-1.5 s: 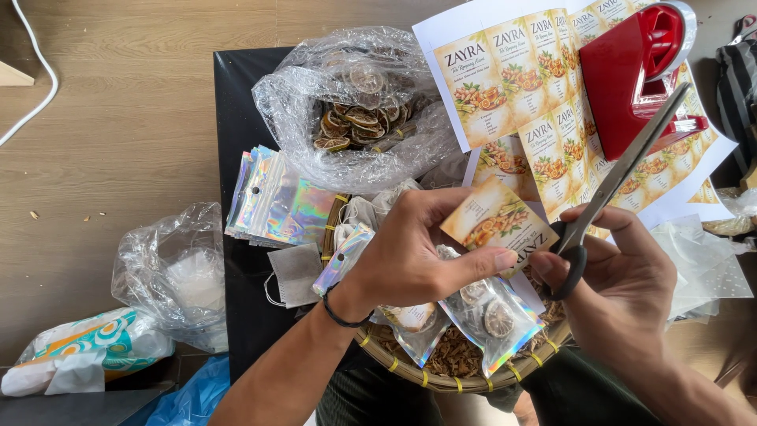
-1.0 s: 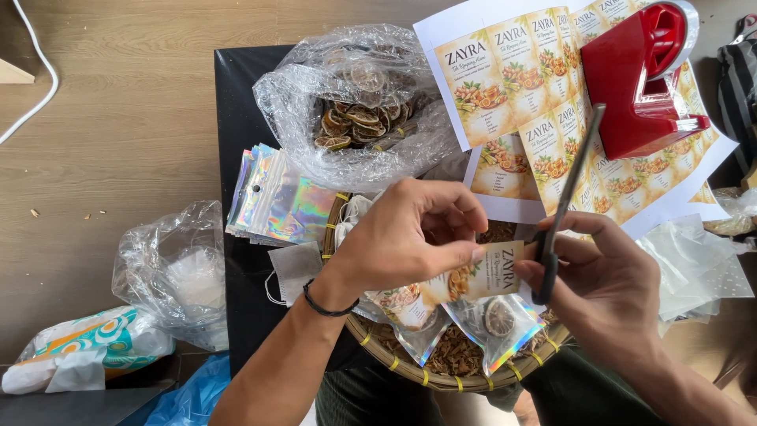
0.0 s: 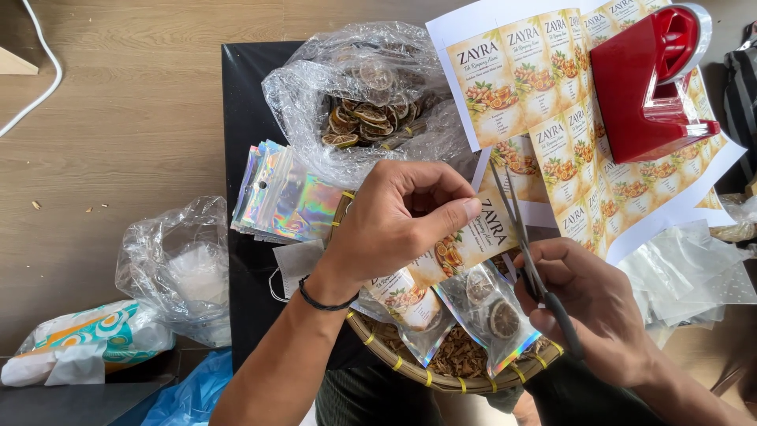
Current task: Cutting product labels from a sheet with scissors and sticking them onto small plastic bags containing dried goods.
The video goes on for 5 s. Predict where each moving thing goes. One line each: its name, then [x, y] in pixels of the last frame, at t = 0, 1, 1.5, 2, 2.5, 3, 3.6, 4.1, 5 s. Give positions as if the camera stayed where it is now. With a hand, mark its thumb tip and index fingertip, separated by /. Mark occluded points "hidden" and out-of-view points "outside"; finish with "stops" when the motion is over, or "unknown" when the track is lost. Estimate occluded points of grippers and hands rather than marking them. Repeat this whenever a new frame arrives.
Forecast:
black-handled scissors: [528, 258] [524, 259] [522, 259] [520, 258] [519, 256] [518, 255] [544, 239] [546, 235] [564, 223]
cut-out ZAYRA label: [464, 240] [458, 236] [455, 235] [454, 234] [453, 233] [452, 233] [461, 228] [478, 226] [503, 241]
left hand: [479, 207]/[473, 222] [472, 201]/[467, 213] [471, 201]/[463, 214] [470, 202]/[465, 214] [469, 200]/[464, 212] [469, 202]/[461, 214] [470, 195]/[457, 206] [471, 199]/[445, 210] [492, 215]/[469, 229]
right hand: [535, 317]/[518, 270] [531, 313]/[517, 272] [528, 310]/[517, 271] [526, 309]/[518, 269] [525, 307]/[519, 269] [520, 307]/[520, 271] [555, 308]/[531, 256] [556, 300]/[531, 250] [521, 294]/[543, 247]

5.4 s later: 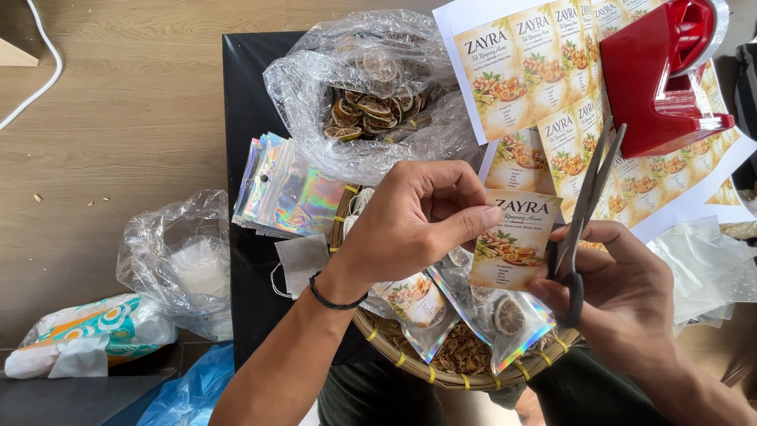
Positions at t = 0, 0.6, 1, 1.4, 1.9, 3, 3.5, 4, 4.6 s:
black-handled scissors: [578, 218] [581, 217] [585, 215] [586, 216] [607, 210] [624, 207] [653, 203] [629, 202] [632, 206]
cut-out ZAYRA label: [515, 241] [512, 241] [511, 240] [513, 241] [502, 241] [523, 235] [526, 256] [544, 224] [557, 238]
left hand: [503, 215]/[483, 229] [490, 210]/[483, 207] [488, 207]/[483, 204] [488, 208]/[485, 204] [485, 205]/[483, 202] [486, 221]/[475, 208] [490, 238]/[510, 225] [501, 237]/[483, 232] [505, 257]/[490, 259]
right hand: [535, 290]/[556, 243] [534, 289]/[558, 242] [537, 287]/[560, 242] [537, 286]/[559, 242] [557, 288]/[579, 236] [561, 272]/[594, 227] [574, 252]/[624, 216] [563, 268]/[609, 225] [564, 270]/[614, 236]

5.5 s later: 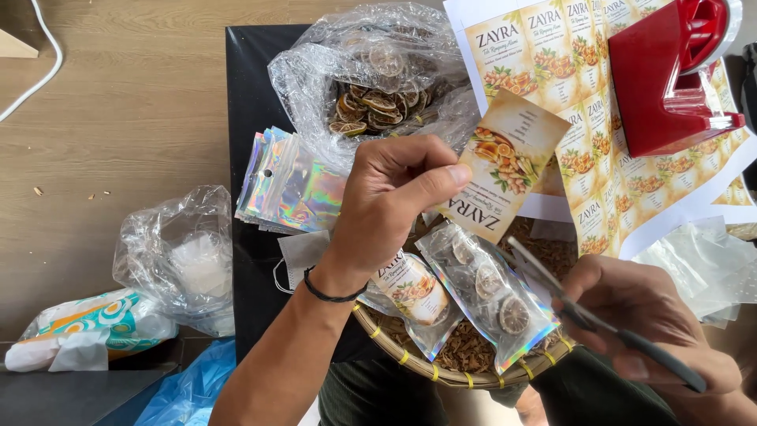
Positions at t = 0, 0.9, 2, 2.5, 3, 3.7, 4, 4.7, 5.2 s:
black-handled scissors: [574, 310] [555, 321] [551, 315] [549, 313] stops
cut-out ZAYRA label: [502, 166] [527, 210] [524, 207] [523, 204] [522, 202] [515, 203] stops
left hand: [467, 171]/[448, 202] [496, 213]/[468, 236] [494, 210]/[474, 232] [494, 209]/[472, 232] [491, 208]/[470, 230] stops
right hand: [623, 378]/[571, 325] [588, 370]/[548, 330] [585, 365]/[549, 331] [583, 362]/[546, 327] [576, 363]/[545, 330] [570, 362]/[543, 330] stops

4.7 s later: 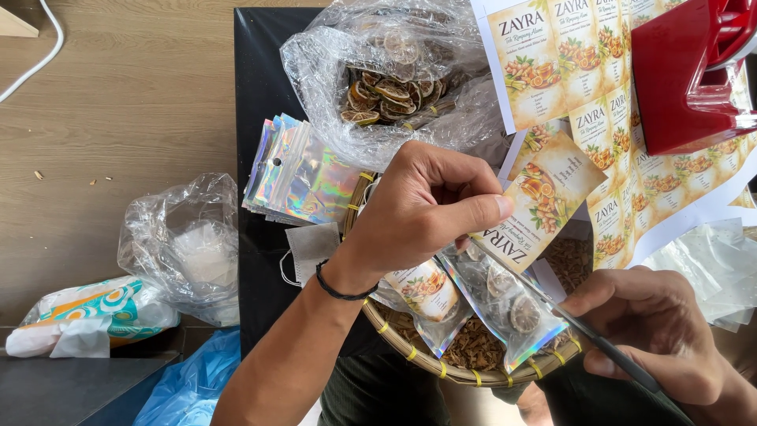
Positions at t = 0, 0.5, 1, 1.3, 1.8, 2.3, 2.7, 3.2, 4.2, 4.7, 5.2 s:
black-handled scissors: [562, 312] [563, 313] [631, 300] [658, 232] [636, 220] [647, 217] [648, 215] [627, 224] [673, 194] [643, 195] [651, 207]
cut-out ZAYRA label: [538, 202] [540, 202] [532, 194] [533, 209] [515, 305] [532, 251] [545, 229] [544, 244] [500, 189] [514, 205] [517, 209]
left hand: [514, 205]/[488, 231] [513, 205]/[487, 231] [506, 194]/[475, 219] [506, 205]/[474, 221] [504, 291]/[479, 290] [542, 255]/[526, 227] [533, 229]/[516, 200] [534, 227]/[522, 200] [485, 153]/[468, 155] [504, 164]/[485, 175] [507, 168]/[484, 180]
right hand: [586, 363]/[558, 329] [586, 363]/[560, 329] [694, 369]/[621, 302] [669, 310]/[622, 247] [564, 297]/[599, 241] [578, 278]/[615, 237] [574, 281]/[611, 239] [576, 293]/[595, 244] [640, 236]/[664, 200] [657, 237]/[654, 206] [647, 252]/[641, 227]

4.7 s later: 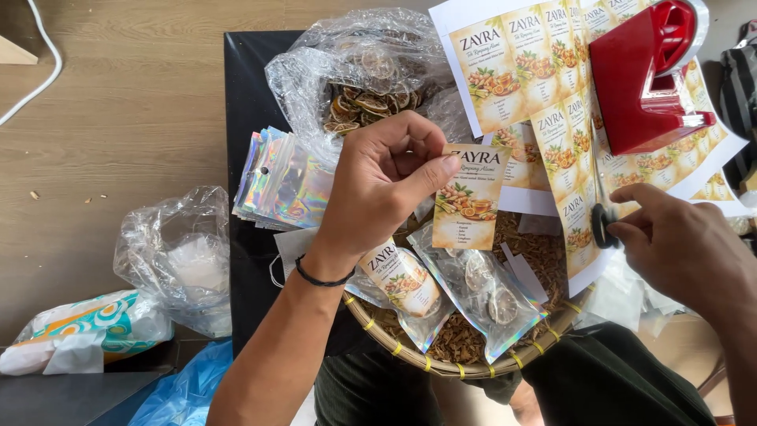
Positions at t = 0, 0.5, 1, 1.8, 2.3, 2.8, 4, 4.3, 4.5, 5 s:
black-handled scissors: [600, 189] [607, 200] [627, 196] stops
cut-out ZAYRA label: [470, 196] [472, 199] [496, 247] [502, 309] [507, 319] [522, 308] [531, 328] [523, 320] [526, 317] [529, 313]
unlabelled pouch of dried citrus and tea bags: [481, 285] [481, 285] [481, 285] [472, 266] [465, 254] [503, 282] [499, 307] [485, 309] [490, 302] [492, 274]
left hand: [459, 160]/[443, 171] [462, 164]/[443, 175] [493, 216]/[474, 219] [456, 219]/[429, 220] [447, 228]/[430, 236] [504, 255]/[489, 260] [523, 265]/[507, 268] [528, 260]/[510, 267] [530, 260]/[522, 254] [509, 255]/[550, 257]
right hand: [620, 229]/[616, 201] [611, 243]/[606, 221] [608, 223]/[596, 198] [504, 283]/[505, 294] [500, 288]/[498, 290] [552, 296]/[550, 291] [532, 310]/[536, 305] [534, 300]/[530, 301] [541, 295]/[544, 298] [559, 293]/[564, 289]

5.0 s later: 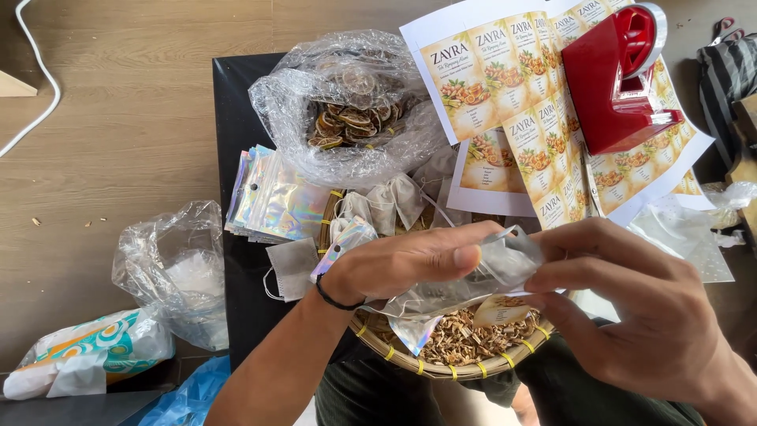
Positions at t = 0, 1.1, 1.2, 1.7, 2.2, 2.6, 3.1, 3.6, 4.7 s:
cut-out ZAYRA label: [503, 310] [637, 220] [636, 221] [634, 216] [637, 220] [629, 220] [626, 217] [641, 215] [601, 233]
left hand: [474, 255]/[524, 256] [468, 249]/[486, 219] [465, 248]/[487, 218] [468, 250]/[528, 244] [465, 246]/[522, 241] [466, 248]/[528, 245] [464, 246]/[527, 244] [466, 251]/[495, 312] [467, 252]/[512, 241]
right hand: [529, 289]/[534, 285] [669, 215]/[637, 203] [673, 223]/[677, 195] [675, 214]/[679, 213] [685, 217]/[684, 203] [667, 217]/[676, 198] [666, 219]/[670, 187] [672, 212]/[662, 179] [641, 232]/[653, 198]

